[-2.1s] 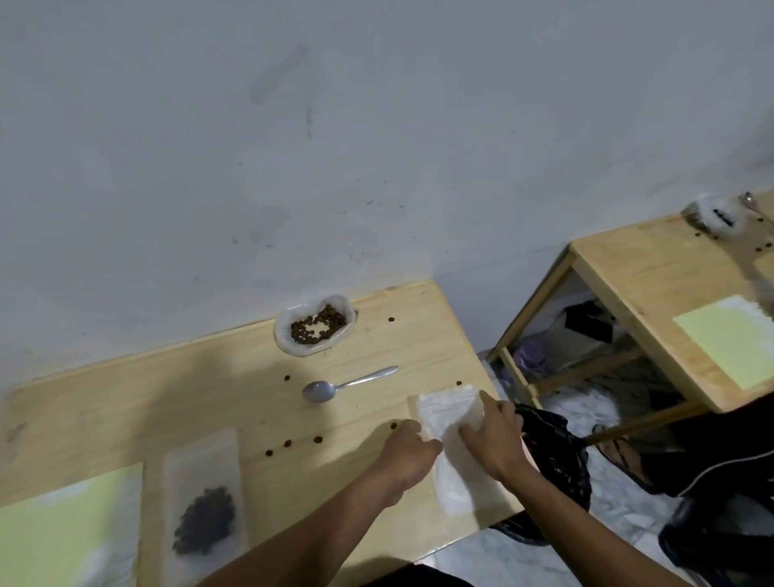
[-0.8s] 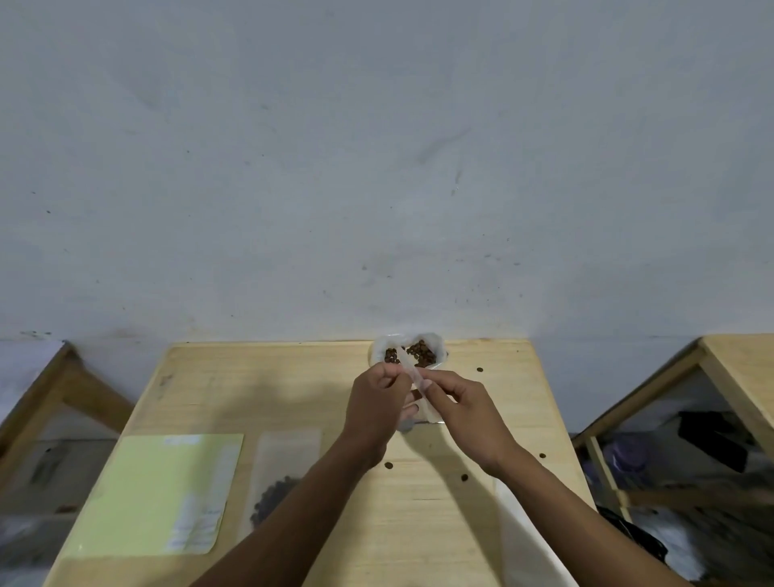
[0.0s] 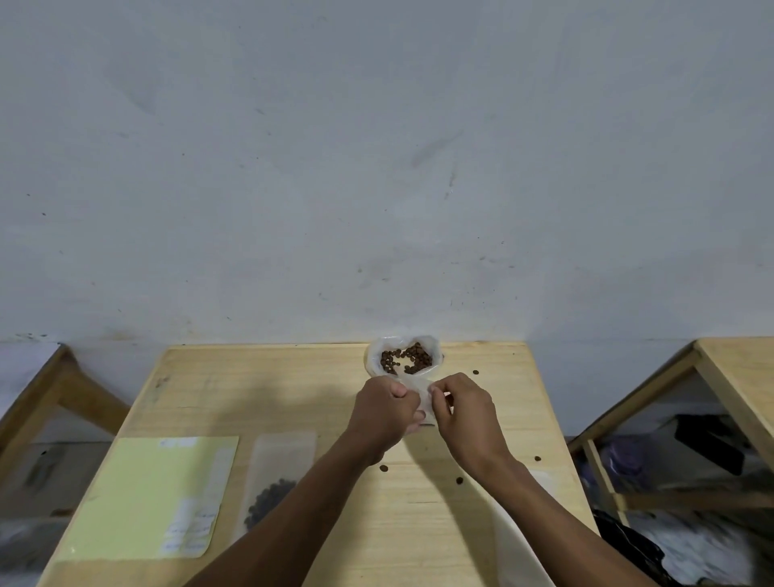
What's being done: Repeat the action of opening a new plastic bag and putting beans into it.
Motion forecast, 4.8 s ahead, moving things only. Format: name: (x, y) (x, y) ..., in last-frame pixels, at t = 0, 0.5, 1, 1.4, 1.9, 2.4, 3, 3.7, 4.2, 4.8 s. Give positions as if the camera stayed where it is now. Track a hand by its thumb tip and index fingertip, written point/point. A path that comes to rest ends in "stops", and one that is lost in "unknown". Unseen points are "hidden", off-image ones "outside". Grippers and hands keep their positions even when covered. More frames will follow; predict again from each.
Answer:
translucent plastic zip bag: (420, 397) (421, 400) (410, 400) (404, 399) (352, 408) (336, 415) (336, 410) (335, 419) (355, 403) (352, 408)
metal spoon: (434, 421) (434, 421) (434, 421) (423, 421) (414, 421) (409, 400) (432, 347) (415, 355) (430, 339) (410, 344)
left hand: (411, 398)/(414, 412) (412, 407)/(412, 379) (413, 433)/(393, 388) (407, 427)/(385, 394) (359, 429)/(335, 399) (348, 429)/(322, 404) (346, 428)/(320, 400) (345, 438)/(320, 410) (362, 419)/(341, 390) (357, 429)/(338, 401)
right hand: (439, 388)/(435, 397) (450, 376)/(436, 377) (443, 375)/(430, 376) (432, 379)/(421, 384) (440, 427)/(430, 422) (443, 408)/(430, 405) (450, 325)/(441, 321) (454, 351)/(443, 346) (475, 321)/(460, 316) (442, 325)/(426, 320)

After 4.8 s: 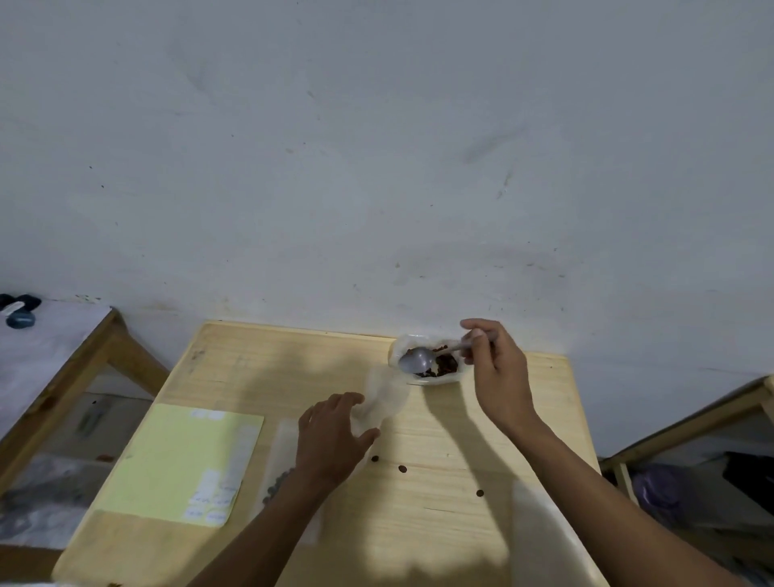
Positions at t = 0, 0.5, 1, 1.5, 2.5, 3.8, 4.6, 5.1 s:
translucent plastic zip bag: (376, 405) (356, 417) (358, 416) (370, 413) (370, 405) (357, 415) (387, 397) (390, 401)
metal spoon: (445, 351) (443, 371) (447, 356) (463, 364) (473, 348) (444, 355) (459, 365) (459, 342)
left hand: (380, 427)/(363, 395) (361, 440)/(342, 408) (361, 440)/(342, 407) (373, 437)/(356, 404) (374, 425)/(355, 395) (361, 435)/(343, 403) (391, 424)/(375, 389) (396, 424)/(376, 390)
right hand: (480, 332)/(463, 326) (473, 352)/(470, 352) (473, 364)/(469, 352) (501, 368)/(490, 358) (507, 326)/(497, 318) (487, 356)/(474, 350) (505, 345)/(487, 340) (506, 322)/(488, 319)

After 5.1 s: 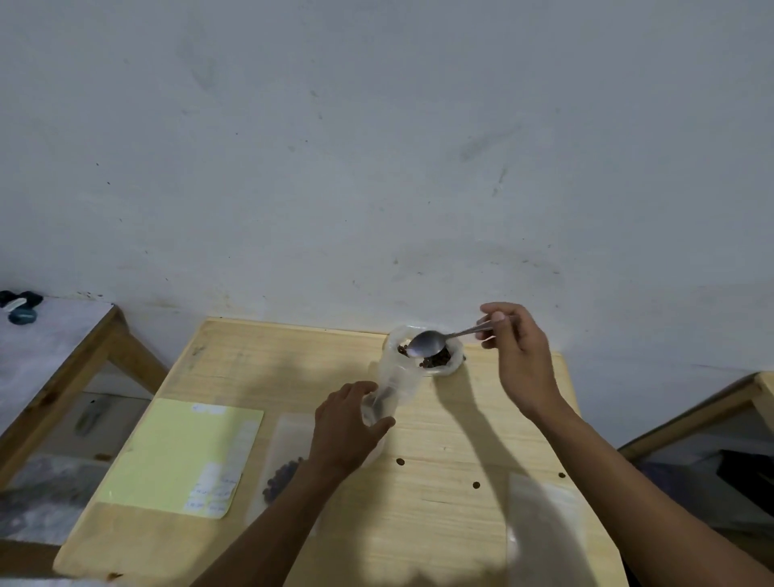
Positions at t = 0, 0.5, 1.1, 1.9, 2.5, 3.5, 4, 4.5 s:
translucent plastic zip bag: (388, 393) (389, 422) (411, 407) (421, 403) (417, 405) (316, 446) (280, 465) (290, 467)
metal spoon: (455, 335) (457, 419) (460, 421) stops
left hand: (394, 416)/(374, 383) (395, 447)/(374, 415) (417, 439)/(395, 400) (391, 375)/(386, 371) (400, 379)/(400, 382) (305, 426)/(298, 409) (273, 464)/(277, 446) (296, 437)/(278, 403)
right hand: (500, 314)/(483, 311) (501, 412)/(494, 409) (426, 413)/(428, 392) (442, 374)/(452, 386) (419, 379)/(422, 384) (355, 441)/(352, 422) (309, 472)/(309, 466) (343, 466)/(351, 441)

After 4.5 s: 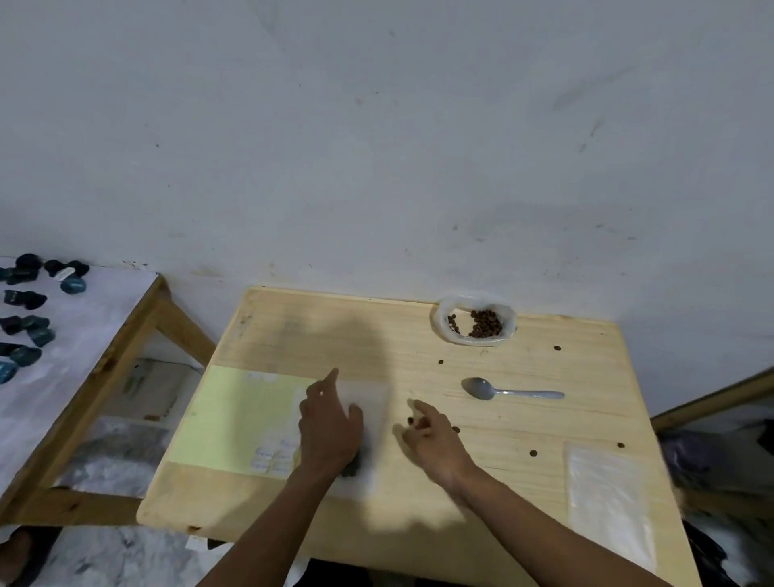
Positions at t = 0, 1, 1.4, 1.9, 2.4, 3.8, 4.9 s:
translucent plastic zip bag: (608, 506) (640, 515) (580, 421) (508, 384) (515, 400) (513, 393) (525, 365)
left hand: (355, 406)/(334, 372) (584, 477)/(579, 469) (515, 378)/(518, 377) (478, 343)/(475, 353) (486, 358)/(487, 359) (484, 379)/(477, 376) (514, 395)/(478, 340)
right hand: (402, 433)/(407, 409) (633, 480)/(648, 489) (591, 388)/(582, 373) (492, 364)/(479, 354) (491, 374)/(482, 355) (504, 378)/(491, 387) (531, 325)/(519, 326)

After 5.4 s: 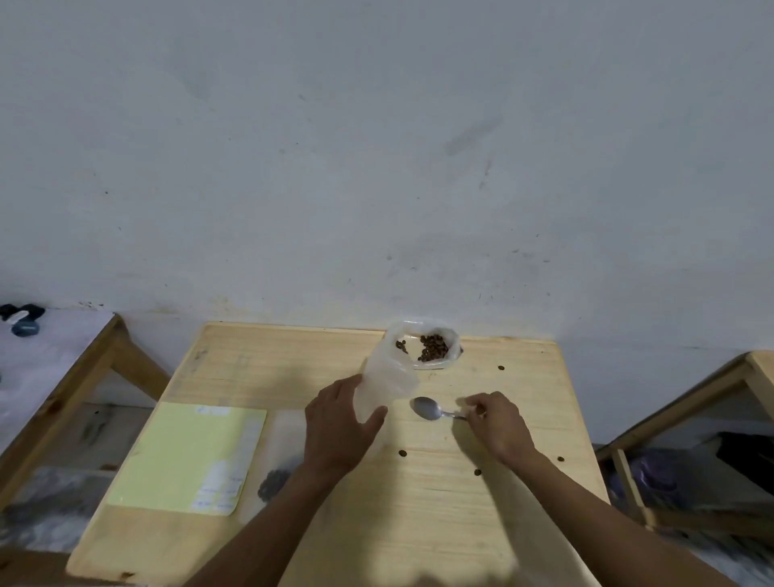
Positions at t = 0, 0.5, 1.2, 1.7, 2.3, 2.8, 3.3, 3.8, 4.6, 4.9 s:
translucent plastic zip bag: (385, 379) (384, 389) (423, 385) (440, 390) (420, 379) (418, 372) (426, 371) (435, 371) (420, 367) (418, 376)
metal spoon: (445, 413) (446, 415) (465, 328) (460, 347) (470, 340) (465, 336) (467, 332) (462, 351) (475, 333) (477, 333)
left hand: (384, 405)/(359, 375) (378, 410)/(361, 380) (410, 397)/(410, 364) (422, 404)/(423, 370) (414, 400)/(402, 368) (416, 393)/(397, 362) (420, 391)/(407, 360) (428, 389)/(419, 357) (417, 386)/(401, 356) (416, 396)/(402, 368)
right hand: (472, 410)/(464, 407) (470, 418)/(466, 417) (479, 325)/(470, 322) (480, 344)/(468, 345) (505, 347)/(493, 340) (484, 331)/(471, 329) (479, 341)/(469, 332) (479, 354)/(467, 350) (498, 328)/(484, 326) (508, 326)/(493, 324)

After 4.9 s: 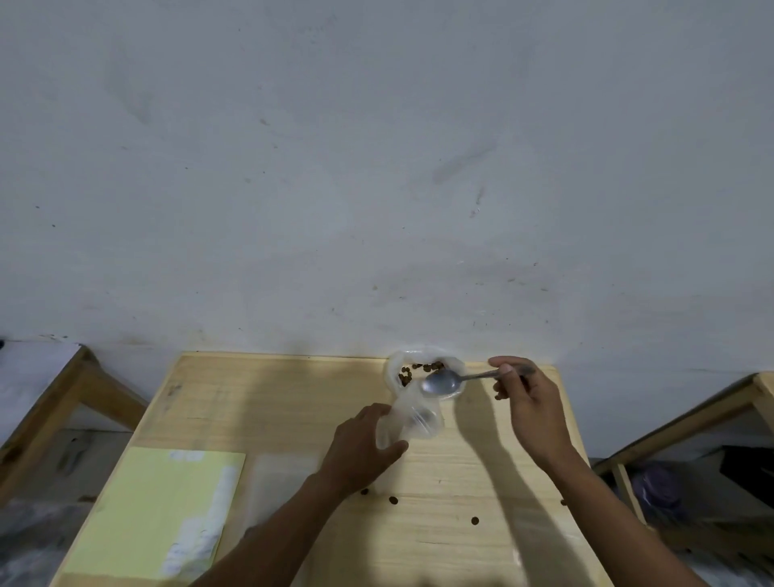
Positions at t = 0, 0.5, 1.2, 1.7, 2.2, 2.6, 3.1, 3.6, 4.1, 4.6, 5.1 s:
translucent plastic zip bag: (409, 416) (432, 412) (434, 426) (399, 404) (399, 408) (365, 434) (372, 437) (399, 429) (416, 431) (408, 419) (400, 394)
metal spoon: (472, 376) (457, 362) (456, 372) (483, 359) (447, 434) (459, 437) (436, 474) (431, 516) stops
left hand: (407, 440)/(391, 406) (423, 435)/(414, 397) (420, 441)/(419, 404) (401, 427)/(380, 392) (400, 437)/(378, 400) (372, 452)/(344, 420) (380, 459)/(350, 425) (409, 460)/(383, 417) (382, 421)/(390, 437) (373, 403)/(373, 409) (364, 373)/(359, 380)
right hand: (506, 366)/(489, 364) (482, 366)/(468, 367) (478, 391)/(469, 386) (517, 354)/(502, 348) (464, 367)/(449, 365) (504, 401)/(496, 399) (479, 450)/(469, 452) (423, 430)/(423, 419) (434, 389)/(430, 390) (435, 384)/(431, 386) (429, 398)/(428, 367)

